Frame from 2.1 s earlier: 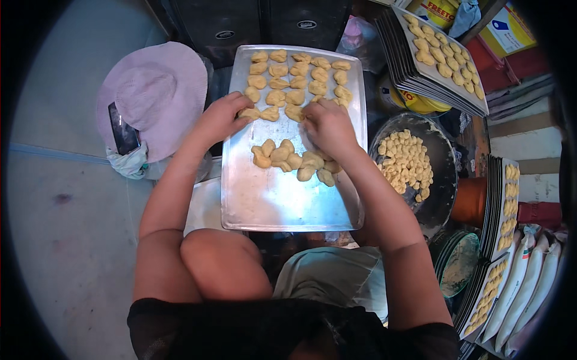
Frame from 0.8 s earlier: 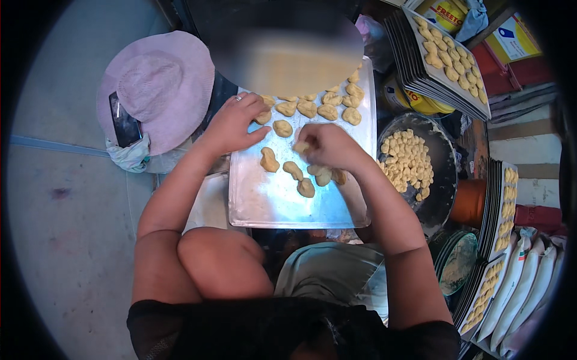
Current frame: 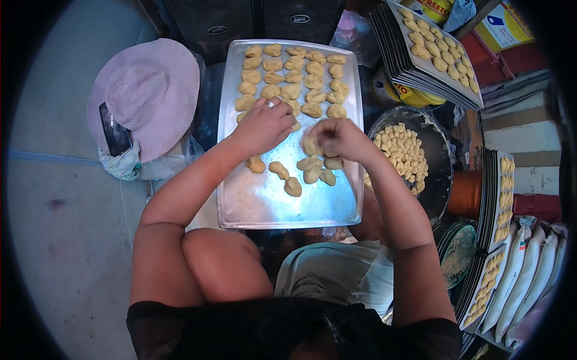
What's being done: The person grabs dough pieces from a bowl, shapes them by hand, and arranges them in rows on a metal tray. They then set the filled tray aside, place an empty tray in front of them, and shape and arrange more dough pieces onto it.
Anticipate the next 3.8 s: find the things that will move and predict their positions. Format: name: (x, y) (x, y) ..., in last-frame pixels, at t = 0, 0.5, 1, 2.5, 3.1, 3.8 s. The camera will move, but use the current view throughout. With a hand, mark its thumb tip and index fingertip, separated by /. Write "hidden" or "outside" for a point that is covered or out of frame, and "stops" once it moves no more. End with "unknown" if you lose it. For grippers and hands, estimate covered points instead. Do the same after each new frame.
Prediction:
dough piece: (256, 165) (256, 165) (257, 159) (241, 138) stops
dough piece: hidden hidden hidden (309, 176) (281, 169) (244, 161)
dough piece: hidden hidden hidden (327, 175) (298, 166) (262, 155)
left hand: (289, 132)/(293, 123) (311, 139)/(310, 127) (260, 165)/(267, 152) (289, 152)/(299, 142) (300, 193)/(311, 181) (243, 171)/(245, 155)
right hand: (315, 150)/(309, 141) (331, 141)/(333, 131) (340, 129)/(337, 125) (334, 153)/(335, 143) (318, 189)/(318, 171) (279, 163)/(264, 146)

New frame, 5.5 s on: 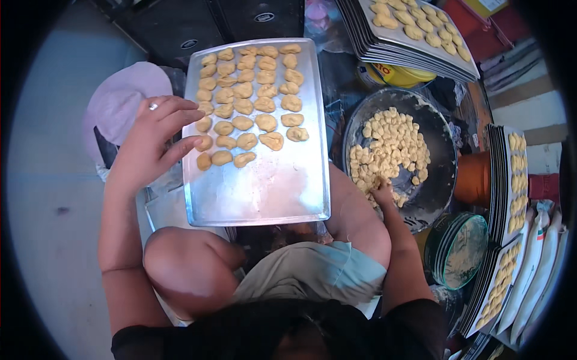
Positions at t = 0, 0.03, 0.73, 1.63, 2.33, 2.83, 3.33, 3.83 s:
handful of dough pieces: hidden hidden (392, 175) (235, 189) (233, 192) (203, 180) (190, 167) (198, 183)
left hand: (198, 148)/(202, 121) (190, 151)/(194, 123) (263, 247)/(266, 225) (227, 185)/(234, 169) (237, 193)/(240, 176) (204, 183)/(200, 163) (193, 173)/(182, 152) (200, 175)/(199, 159)
right hand: (367, 189)/(373, 179) (366, 188)/(374, 178) (387, 181)/(388, 173) (275, 165)/(270, 157) (301, 163)/(303, 146) (224, 184)/(222, 168) (215, 181)/(216, 173) (235, 172)/(236, 155)

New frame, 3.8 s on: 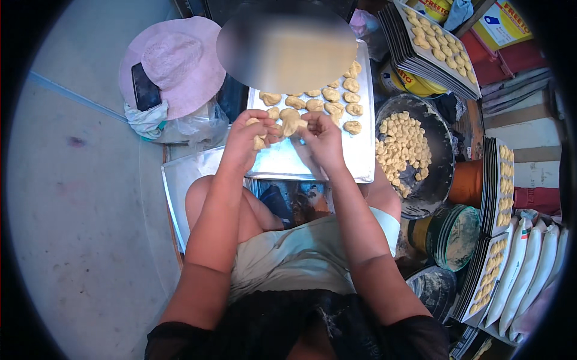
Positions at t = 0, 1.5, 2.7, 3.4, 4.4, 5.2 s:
handful of dough pieces: hidden hidden (387, 177) (405, 161) (249, 156) (255, 154)
left hand: (266, 127)/(265, 113) (331, 156)/(340, 141) (336, 166)/(343, 157) (340, 158)/(346, 151) (247, 139)/(252, 136) (265, 147)/(265, 145)
right hand: (297, 132)/(300, 117) (349, 148)/(352, 136) (387, 177)/(395, 172) (406, 173)/(408, 152) (278, 154)/(277, 146) (293, 136)/(288, 121)

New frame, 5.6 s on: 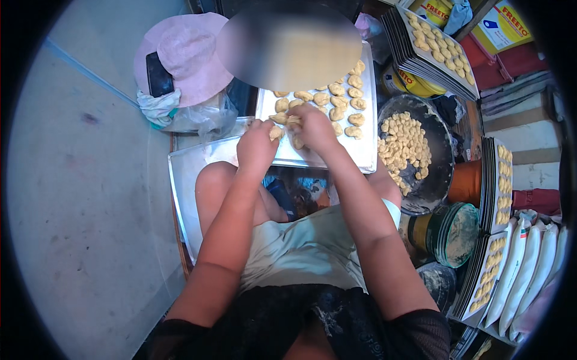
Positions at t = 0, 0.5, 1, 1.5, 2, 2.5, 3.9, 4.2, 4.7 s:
metal baking tray: (185, 173) (185, 173) (185, 173) (185, 173) (185, 173) (185, 173) (185, 173) (185, 173) (204, 192)
handful of dough pieces: (270, 133) (273, 133) (294, 159) (303, 159) (312, 173) (315, 172) (385, 172) hidden hidden
left hand: (275, 142)/(272, 128) (275, 137)/(272, 125) (289, 132)/(302, 135) (309, 145)/(314, 144) (329, 160)/(329, 156) (334, 158)/(335, 154) (344, 132)/(376, 134) (236, 153)/(223, 136) (195, 245)/(192, 242)
right hand: (292, 128)/(291, 117) (293, 146)/(307, 139) (301, 162)/(299, 144) (333, 151)/(336, 136) (351, 153)/(355, 144) (358, 120)/(359, 108) (371, 162)/(374, 154) (433, 136)/(439, 130) (246, 246)/(228, 232)

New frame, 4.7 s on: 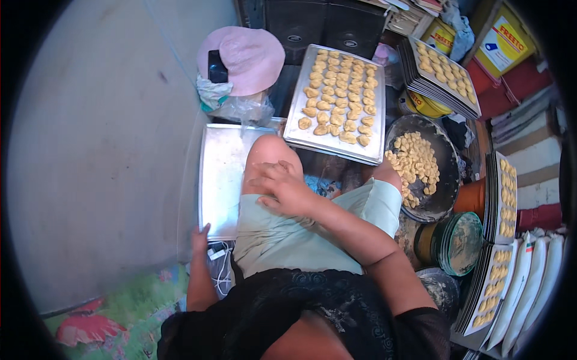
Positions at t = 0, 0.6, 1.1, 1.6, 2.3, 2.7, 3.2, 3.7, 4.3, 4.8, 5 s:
metal baking tray: (225, 180) (185, 84) (331, 95) stops
large clump of dough pieces: hidden hidden hidden hidden (419, 145) (397, 158) (390, 161) (388, 176) (406, 172) (413, 126) (367, 83)
left hand: (208, 224)/(206, 223) (95, 156)/(101, 157) (279, 118)/(270, 126) (279, 123)/(272, 124) (402, 119)/(404, 112) (394, 145)/(385, 146) (391, 156)/(381, 151) (383, 183)/(380, 174) (397, 178)/(400, 174) (402, 131)/(405, 124) (356, 93)/(358, 77)
right hand: (263, 201)/(251, 184) (267, 138)/(272, 122) (373, 127)/(381, 123) (377, 103)/(396, 91) (409, 168)/(417, 175) (385, 170)/(389, 166) (380, 166)/(389, 171) (381, 192)/(384, 183) (398, 180)/(407, 173) (406, 132)/(414, 124) (362, 96)/(371, 78)

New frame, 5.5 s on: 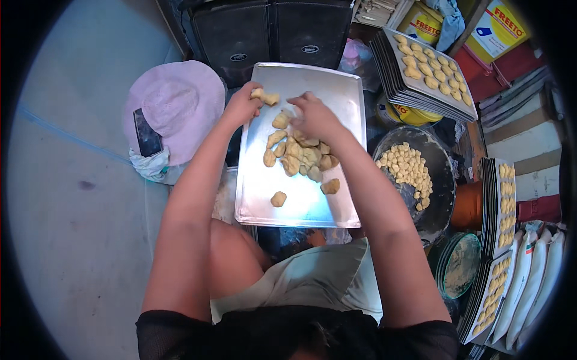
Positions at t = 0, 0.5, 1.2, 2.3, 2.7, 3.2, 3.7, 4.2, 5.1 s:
dough piece: (259, 94) (274, 70) hidden hidden (273, 70) stops
dough piece: hidden hidden (310, 73) (325, 78) stops
dough piece: hidden hidden hidden (313, 118) (342, 83) stops
dough piece: (276, 138) (276, 138) (276, 138) (276, 138) (276, 138) (270, 128) (275, 86) (273, 85) (270, 82)
dough piece: hidden (306, 141) (306, 141) (306, 141) (306, 141) (306, 136) (292, 90) hidden hidden
dough piece: hidden hidden hidden hidden hidden hidden (322, 134) (314, 89) (323, 86)
left hand: (259, 105)/(265, 95) (268, 77)/(269, 67) (293, 80)/(293, 69) (309, 84)/(317, 72) (318, 86)/(324, 77) (277, 123)/(277, 118) (278, 89)/(272, 79) (299, 86)/(307, 82) (308, 93)/(311, 89)
right hand: (292, 129)/(290, 114) (281, 93)/(286, 78) (302, 80)/(307, 66) (312, 130)/(305, 118) (343, 88)/(342, 83) (304, 140)/(301, 127) (317, 131)/(316, 124) (313, 97)/(321, 93) (336, 123)/(336, 119)

